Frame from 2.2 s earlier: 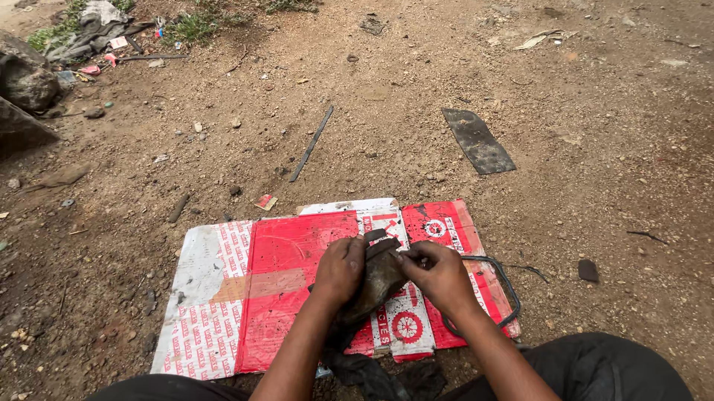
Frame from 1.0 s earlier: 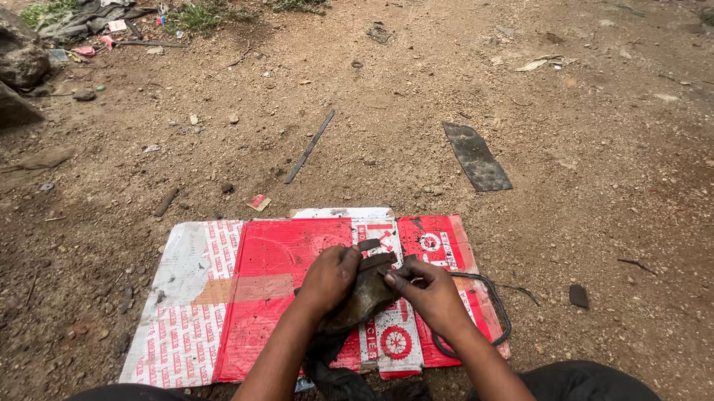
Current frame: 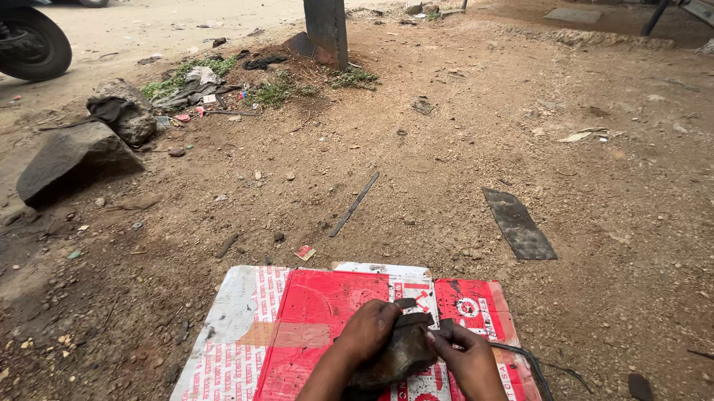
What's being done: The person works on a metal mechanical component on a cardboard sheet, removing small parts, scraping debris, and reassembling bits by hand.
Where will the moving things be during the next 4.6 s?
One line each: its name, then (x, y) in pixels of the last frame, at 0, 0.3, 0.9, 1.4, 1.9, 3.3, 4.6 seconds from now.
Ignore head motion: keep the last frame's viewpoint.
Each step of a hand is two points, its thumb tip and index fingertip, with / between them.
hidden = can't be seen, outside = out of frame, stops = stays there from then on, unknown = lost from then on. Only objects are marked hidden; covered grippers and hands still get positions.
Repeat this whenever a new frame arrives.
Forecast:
greasy metal engine cover: (402, 351) (399, 352) (409, 356) (411, 347) (412, 344) (409, 347) (393, 371)
small metal scraper blade: (426, 331) (424, 336) (442, 337) (439, 324) (439, 321) (423, 351) (398, 379)
left hand: (397, 304)/(393, 313) (389, 306)/(388, 313) (391, 311)/(391, 325) (402, 307)/(394, 316) (397, 297)/(393, 308) (413, 309)/(415, 306) (419, 313)/(416, 318)
right hand: (433, 340)/(433, 343) (430, 348)/(434, 349) (438, 338)/(445, 349) (441, 329)/(444, 337) (445, 331)/(451, 329) (430, 366)/(436, 353) (406, 392)/(416, 384)

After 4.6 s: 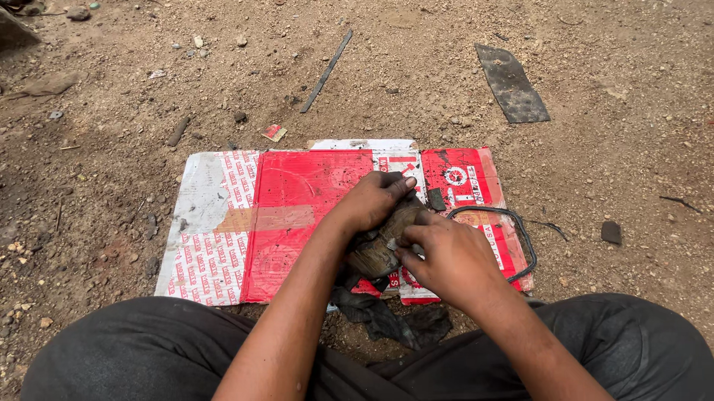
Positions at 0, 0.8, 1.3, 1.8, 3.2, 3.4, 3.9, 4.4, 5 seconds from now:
small metal scraper blade: (393, 244) (396, 240) (386, 239) (387, 244) (382, 243) (377, 240) hidden hidden hidden
left hand: (411, 182)/(406, 189) (411, 183)/(407, 183) (408, 183)/(409, 190) (408, 183)/(409, 194) (407, 184)/(407, 198) (406, 183)/(407, 189) (410, 185)/(406, 188) (410, 185)/(401, 182) (425, 200)/(416, 205)
right hand: (401, 254)/(410, 248) (405, 254)/(408, 246) (397, 253)/(403, 246) (395, 256)/(401, 249) (389, 254)/(393, 249) (386, 254)/(388, 247) (396, 253)/(401, 250) (387, 265)/(388, 252) (392, 266)/(393, 253)

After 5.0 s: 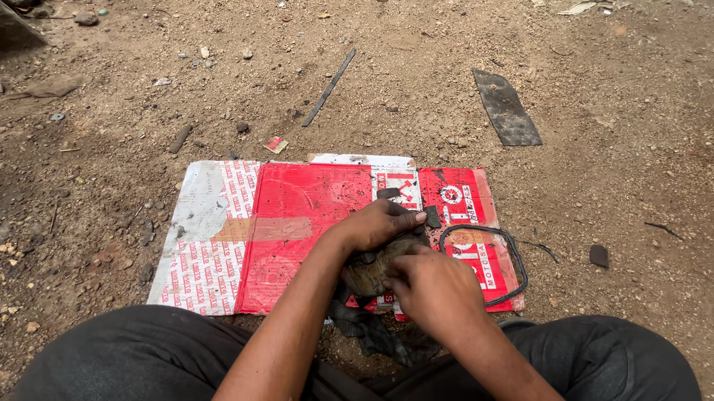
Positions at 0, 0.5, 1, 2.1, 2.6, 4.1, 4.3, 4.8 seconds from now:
greasy metal engine cover: (377, 263) (377, 258) (378, 255) (386, 254) (404, 250) (377, 247) stops
small metal scraper blade: hidden (382, 259) hidden (416, 225) (596, 195) (517, 214) (510, 214) (496, 232)
left hand: (425, 219)/(415, 223) (411, 203)/(409, 204) (411, 203)/(408, 210) (410, 199)/(406, 209) (406, 214)/(385, 235) (383, 197)/(375, 211) (384, 203)/(378, 219) (373, 199)/(366, 218)
right hand: (391, 283)/(393, 270) (390, 272)/(398, 261) (401, 257)/(403, 263) (421, 235)/(420, 231) (597, 208)/(595, 202) (520, 224)/(524, 218) (515, 226)/(521, 218) (494, 241)/(504, 216)

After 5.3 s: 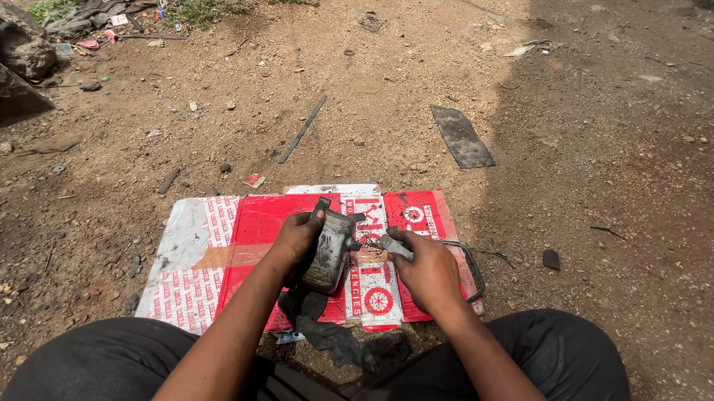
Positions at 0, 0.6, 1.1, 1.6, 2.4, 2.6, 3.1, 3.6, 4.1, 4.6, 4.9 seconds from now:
greasy metal engine cover: (328, 250) (339, 282) (337, 279) (339, 285) (334, 279) (326, 269) (319, 277) (330, 265) (329, 256) stops
small metal scraper blade: (395, 246) (368, 249) (373, 252) (379, 247) (388, 242) (387, 247) (388, 249) (387, 248) (400, 203) (373, 212) (377, 205)
left hand: (325, 212)/(331, 224) (346, 235)/(343, 238) (340, 228)/(338, 233) (356, 240)/(354, 241) (349, 233)/(347, 235) (330, 220)/(321, 232) (328, 227)/(310, 244) (341, 226)/(333, 235) (336, 219)/(332, 231) (343, 219)/(333, 229) (342, 217)/(333, 225)
right hand: (394, 255)/(395, 233) (371, 257)/(375, 245) (374, 257)/(384, 254) (370, 251)/(383, 242) (393, 242)/(400, 250) (390, 252)/(394, 250) (385, 254)/(394, 245) (382, 253)/(394, 241) (404, 201)/(404, 214) (378, 210)/(383, 219) (379, 204)/(377, 213)

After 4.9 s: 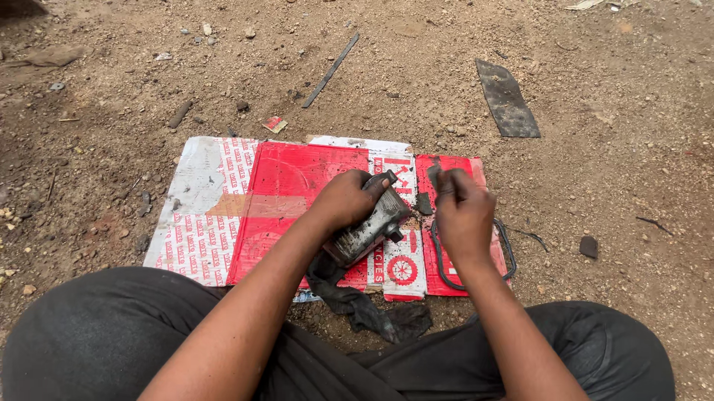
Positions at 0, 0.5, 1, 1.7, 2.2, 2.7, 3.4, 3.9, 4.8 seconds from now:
small metal scraper blade: (435, 175) (393, 209) (392, 201) (417, 187) (410, 227) (407, 229) (385, 237) (397, 229) (390, 245)
left hand: (387, 183)/(373, 190) (389, 182)/(371, 190) (390, 183)/(373, 192) (386, 185)/(369, 195) (389, 192)/(398, 196) (386, 184)/(388, 183) (385, 178)/(379, 180) (383, 178)/(376, 187) (384, 180)/(376, 187)
right hand: (440, 174)/(434, 184) (396, 209)/(409, 213) (394, 216)/(401, 217) (424, 191)/(428, 193) (418, 237)/(421, 230) (413, 239)/(417, 233) (389, 249)/(393, 248) (398, 238)/(399, 238) (392, 256)/(395, 245)

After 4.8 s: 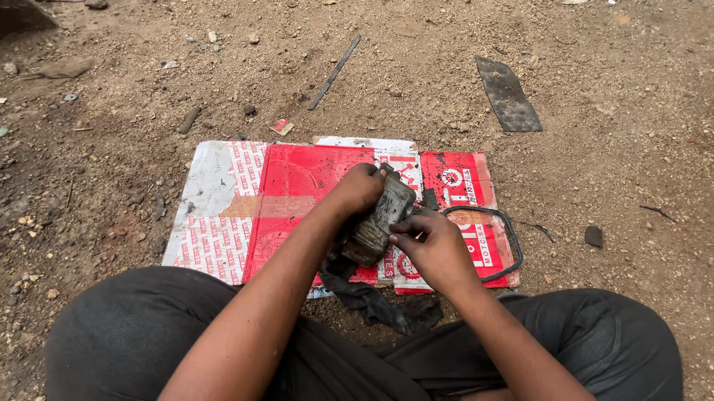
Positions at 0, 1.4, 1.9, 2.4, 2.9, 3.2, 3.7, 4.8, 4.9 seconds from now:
greasy metal engine cover: (379, 219) (381, 201) (377, 205) (376, 204) (386, 206) (382, 207) (381, 208) (372, 213) (372, 214)
small metal scraper blade: (393, 231) (391, 207) (405, 199) (424, 190) (399, 196) (399, 194) (404, 191) (403, 200) (402, 206)
left hand: (385, 170)/(378, 178) (370, 187)/(357, 198) (377, 168)/(365, 184) (376, 166)/(364, 187) (378, 168)/(370, 183) (377, 167)/(367, 181) (378, 169)/(368, 184) (383, 178)/(376, 183) (383, 179)/(377, 183)
right hand: (395, 241)/(397, 230) (394, 214)/(397, 208) (412, 208)/(410, 210) (427, 194)/(431, 196) (409, 209)/(414, 202) (406, 204)/(412, 201) (410, 201)/(412, 197) (406, 205)/(413, 202) (407, 212)/(416, 208)

